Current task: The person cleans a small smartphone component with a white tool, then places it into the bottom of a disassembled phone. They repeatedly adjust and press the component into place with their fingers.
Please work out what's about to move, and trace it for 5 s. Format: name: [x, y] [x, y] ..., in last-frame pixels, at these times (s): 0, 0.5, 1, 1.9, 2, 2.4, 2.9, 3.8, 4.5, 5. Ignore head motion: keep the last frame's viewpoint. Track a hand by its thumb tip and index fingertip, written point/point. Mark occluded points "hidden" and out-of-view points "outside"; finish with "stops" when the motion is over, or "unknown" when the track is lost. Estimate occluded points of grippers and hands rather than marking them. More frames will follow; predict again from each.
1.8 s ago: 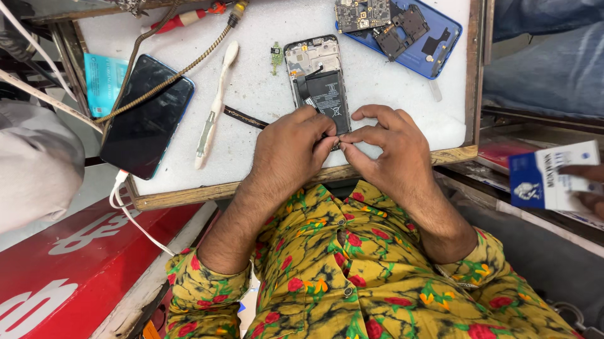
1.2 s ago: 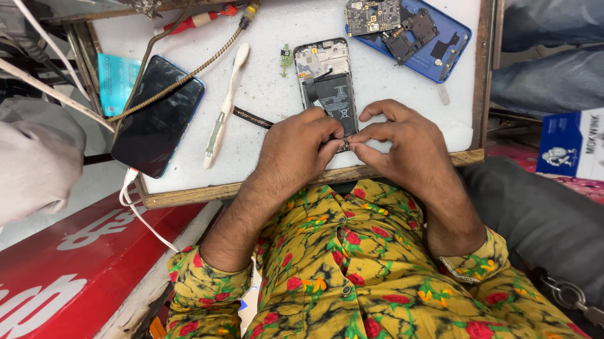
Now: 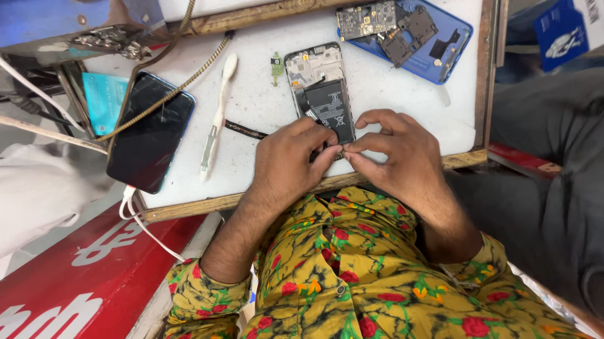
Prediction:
left hand: [337, 150]/[330, 141] [333, 156]/[327, 146] [327, 157]/[323, 145] [327, 154]/[320, 146] [326, 154]/[319, 147] [330, 148]/[324, 136] [313, 165]/[316, 152] [311, 181]/[331, 155] [312, 184]/[335, 156] [314, 173]/[332, 146]
right hand: [352, 156]/[352, 146] [346, 160]/[346, 150] [342, 160]/[342, 150] [340, 160]/[342, 150] [340, 159]/[342, 150] [344, 152]/[345, 142] [346, 158]/[343, 149] stops

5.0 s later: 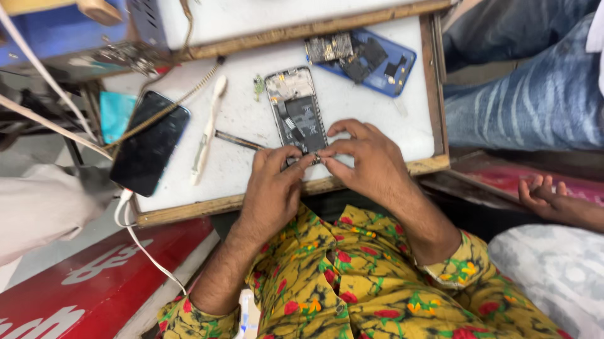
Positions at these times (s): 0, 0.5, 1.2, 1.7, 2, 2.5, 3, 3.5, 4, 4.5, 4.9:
dark metal tweezers: [241, 141] [241, 141] [244, 154] [220, 160] stops
flat metal pry blade: [400, 106] [400, 106] [400, 106] [400, 106] [400, 106] hidden hidden hidden hidden [280, 158] [279, 156]
left hand: [297, 178]/[312, 152] [256, 159]/[255, 146] [235, 158]/[243, 143] [275, 177]/[279, 155] [301, 171]/[302, 159] [371, 126]/[374, 121] [403, 119]/[406, 112] [403, 111]/[404, 107] [371, 121]/[374, 110] [275, 154]/[269, 150] [274, 152]/[269, 148]
right hand: [326, 161]/[325, 153] [324, 161]/[324, 154] [324, 164]/[321, 156] [324, 167]/[322, 157] [324, 168]/[323, 156] [337, 169]/[339, 143] [325, 164]/[328, 142] [334, 164]/[341, 148] [336, 167]/[337, 137] [326, 167]/[325, 158] [324, 165]/[323, 156]

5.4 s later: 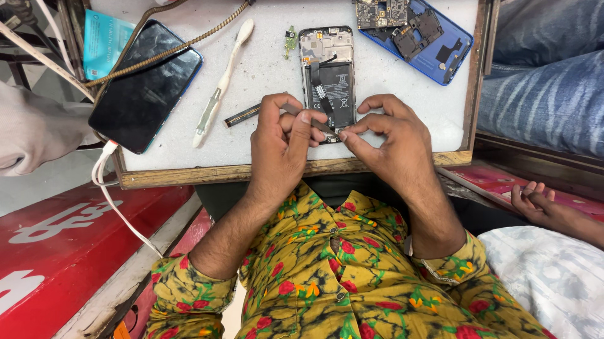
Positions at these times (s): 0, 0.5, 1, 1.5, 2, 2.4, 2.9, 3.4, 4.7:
flat metal pry blade: [315, 123] [312, 113] [316, 114] [346, 139] [347, 131] [346, 126] [299, 133] [308, 132] hidden
left hand: [305, 115]/[300, 109] [310, 111]/[306, 102] [310, 105]/[306, 96] [326, 138]/[336, 131] [337, 141]/[339, 126] [339, 134]/[339, 124] [318, 129]/[318, 130] [327, 130]/[324, 129] [324, 123]/[319, 120]
right hand: [344, 138]/[351, 127] [348, 137]/[350, 128] [348, 137]/[351, 128] [362, 143]/[356, 131] [354, 142]/[360, 133] [346, 142]/[355, 133] stops

